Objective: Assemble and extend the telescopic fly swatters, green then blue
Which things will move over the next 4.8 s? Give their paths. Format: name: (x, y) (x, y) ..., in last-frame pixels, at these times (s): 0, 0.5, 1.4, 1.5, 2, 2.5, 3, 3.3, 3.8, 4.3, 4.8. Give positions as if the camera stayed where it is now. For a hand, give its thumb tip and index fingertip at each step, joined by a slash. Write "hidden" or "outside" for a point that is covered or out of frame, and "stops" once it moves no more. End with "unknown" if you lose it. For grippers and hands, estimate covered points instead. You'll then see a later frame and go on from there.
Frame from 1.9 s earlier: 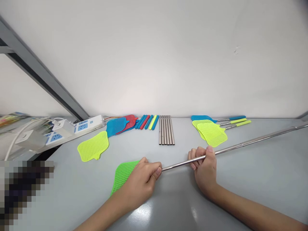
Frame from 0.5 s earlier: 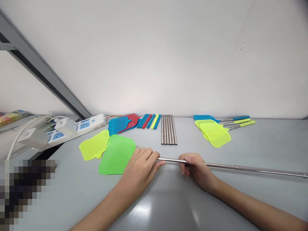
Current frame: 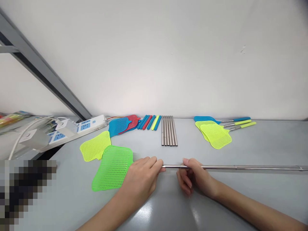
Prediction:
green telescopic fly swatter: (193, 167) (191, 168) (192, 170) (192, 170) (194, 166) (189, 147) (191, 148) (196, 147) (188, 159) (186, 172) (186, 177)
left hand: (160, 166)/(158, 173) (158, 168)/(159, 175) (166, 173)/(166, 179) (166, 172)/(166, 178) (171, 168)/(159, 173) (157, 152)/(147, 159) (158, 153)/(148, 160) (158, 153)/(148, 161) (162, 159)/(152, 165) (169, 170)/(157, 175) (173, 175)/(162, 180)
right hand: (183, 159)/(192, 185) (182, 160)/(192, 188) (181, 162)/(190, 193) (181, 162)/(190, 194) (178, 158)/(188, 180) (193, 141)/(203, 157) (194, 141)/(201, 158) (184, 145)/(190, 168) (182, 152)/(175, 153) (177, 172)/(178, 183) (177, 174)/(187, 188)

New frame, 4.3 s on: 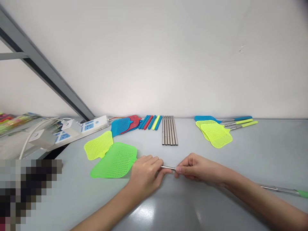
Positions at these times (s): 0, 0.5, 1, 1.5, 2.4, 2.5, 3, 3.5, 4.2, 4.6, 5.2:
green telescopic fly swatter: (185, 171) (185, 175) (187, 178) (186, 174) (185, 174) (185, 174) (184, 173) (181, 168) (182, 158) stops
left hand: (169, 168)/(158, 173) (173, 173)/(162, 179) (169, 171)/(162, 179) (165, 169)/(160, 168) (163, 167)/(157, 167) (162, 166)/(156, 167) (160, 163)/(156, 165) (163, 165)/(164, 159) (148, 148)/(165, 143) (148, 142)/(156, 138) (147, 141)/(152, 144)
right hand: (177, 170)/(178, 181) (177, 172)/(187, 186) (177, 172)/(185, 186) (185, 144)/(173, 169) (184, 149)/(168, 178) (183, 154)/(172, 186) (178, 182)/(188, 200) (180, 166)/(191, 191) (184, 155)/(188, 181) (184, 153)/(189, 183) (183, 157)/(184, 181)

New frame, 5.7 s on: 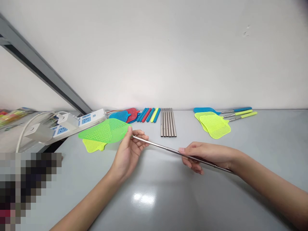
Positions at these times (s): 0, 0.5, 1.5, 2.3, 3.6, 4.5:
green telescopic fly swatter: (176, 151) (175, 152) (173, 160) (173, 169) (179, 174) (175, 159)
left hand: (133, 128)/(143, 133) (137, 131)/(145, 141) (152, 149)/(146, 172) (164, 160)/(150, 177) (174, 167)/(162, 184) (160, 149)/(150, 163)
right hand: (181, 150)/(192, 168) (183, 150)/(199, 166) (182, 159)/(196, 181) (179, 167)/(197, 180) (174, 170)/(193, 182) (177, 153)/(169, 159)

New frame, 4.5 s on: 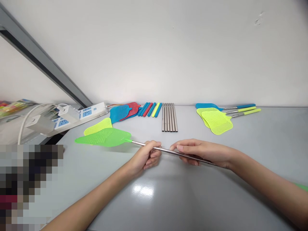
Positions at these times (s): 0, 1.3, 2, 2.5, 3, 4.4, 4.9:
green telescopic fly swatter: (176, 153) (176, 153) (176, 150) (177, 148) (178, 142) (177, 160) (177, 153)
left hand: (160, 143)/(151, 156) (161, 143)/(151, 156) (158, 140)/(150, 155) (156, 138)/(148, 152) (143, 128)/(148, 145) (165, 152)/(156, 173) (161, 140)/(159, 159)
right hand: (179, 147)/(170, 152) (180, 157)/(184, 168) (182, 147)/(171, 148) (184, 145)/(180, 157) (188, 144)/(191, 155) (183, 159)/(195, 168) (182, 150)/(190, 164)

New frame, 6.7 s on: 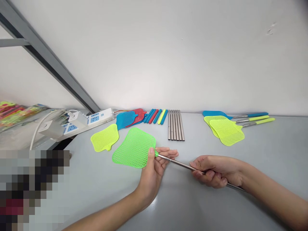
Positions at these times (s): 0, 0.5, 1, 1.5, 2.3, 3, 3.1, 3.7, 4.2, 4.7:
green telescopic fly swatter: (190, 167) (194, 171) (193, 168) (192, 167) (188, 154) (189, 158) (189, 158) (190, 162) (193, 166) (194, 169)
left hand: (155, 147)/(168, 149) (161, 153)/(176, 155) (161, 150)/(178, 156) (158, 148)/(172, 153) (145, 137)/(154, 140) (150, 139)/(162, 143) (150, 139)/(162, 144) (151, 142)/(166, 148) (155, 147)/(172, 153) (159, 153)/(177, 158)
right hand: (192, 167)/(201, 175) (193, 171)/(199, 177) (190, 164)/(196, 175) (189, 163)/(189, 175) (196, 157)/(204, 167) (200, 163)/(211, 167) (200, 164)/(211, 168) (201, 167)/(211, 171) (200, 170)/(211, 172) (196, 171)/(208, 176)

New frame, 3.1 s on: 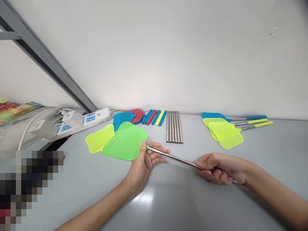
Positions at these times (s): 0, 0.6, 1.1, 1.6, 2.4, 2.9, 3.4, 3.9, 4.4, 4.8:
green telescopic fly swatter: (188, 162) (189, 166) (192, 170) (193, 174) (191, 167) (188, 158) (186, 154) (185, 156) (188, 158) (187, 160)
left hand: (147, 142)/(160, 147) (148, 145)/(164, 152) (153, 150)/(170, 157) (156, 157)/(175, 162) (157, 149)/(169, 154) (144, 144)/(157, 147) (142, 139)/(148, 145) (136, 139)/(145, 137) (143, 142)/(152, 148) (144, 143)/(151, 152)
right hand: (199, 168)/(210, 173) (200, 172)/(210, 176) (199, 174)/(210, 177) (195, 175)/(207, 181) (190, 167)/(192, 178) (198, 162)/(199, 172) (206, 161)/(211, 167) (204, 160)/(208, 171) (209, 160)/(217, 174) (209, 164)/(221, 176)

